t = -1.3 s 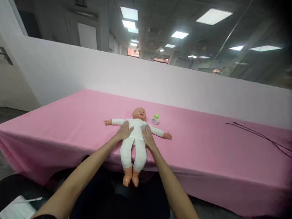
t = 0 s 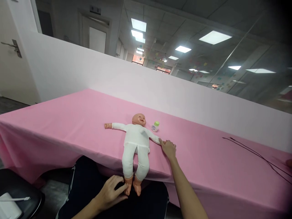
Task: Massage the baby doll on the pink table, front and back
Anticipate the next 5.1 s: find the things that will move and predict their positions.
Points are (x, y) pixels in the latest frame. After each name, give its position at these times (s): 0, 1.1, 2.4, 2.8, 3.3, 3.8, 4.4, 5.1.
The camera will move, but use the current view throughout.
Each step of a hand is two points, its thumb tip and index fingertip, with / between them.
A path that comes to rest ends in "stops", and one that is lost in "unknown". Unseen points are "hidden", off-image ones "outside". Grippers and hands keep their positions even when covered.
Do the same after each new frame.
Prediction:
left hand: (127, 192)/(128, 184) (125, 136)/(127, 137) (106, 164)/(110, 160) (131, 142)/(131, 138) (121, 154)/(125, 150) (129, 134)/(131, 131) (108, 164)/(115, 162) (127, 133)/(130, 132)
right hand: (161, 138)/(164, 143) (153, 127)/(151, 134) (164, 132)/(165, 137) (149, 126)/(150, 132) (165, 129)/(165, 135) (152, 127)/(152, 132) (160, 131)/(163, 134) (151, 126)/(151, 131)

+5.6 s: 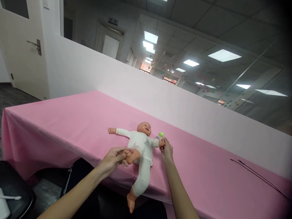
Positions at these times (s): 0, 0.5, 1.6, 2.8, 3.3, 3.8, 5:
left hand: (123, 158)/(127, 155) (135, 142)/(137, 142) (122, 166)/(127, 164) (111, 179)/(117, 177) (140, 149)/(141, 147) (109, 174)/(113, 172) (119, 189)/(124, 185)
right hand: (164, 139)/(164, 143) (160, 138)/(160, 144) (169, 140)/(168, 145) (171, 146)/(169, 150) (153, 141)/(152, 148) (170, 148)/(167, 152) (167, 150)/(168, 153)

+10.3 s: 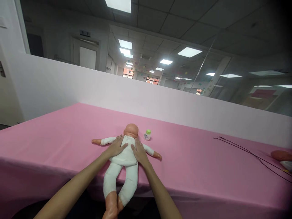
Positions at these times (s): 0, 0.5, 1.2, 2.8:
left hand: (127, 143)/(123, 136) (121, 140)/(118, 136) (129, 143)/(126, 136) (121, 144)/(115, 138)
right hand: (132, 144)/(135, 139) (141, 145)/(147, 140) (132, 141)/(135, 137) (137, 145)/(141, 141)

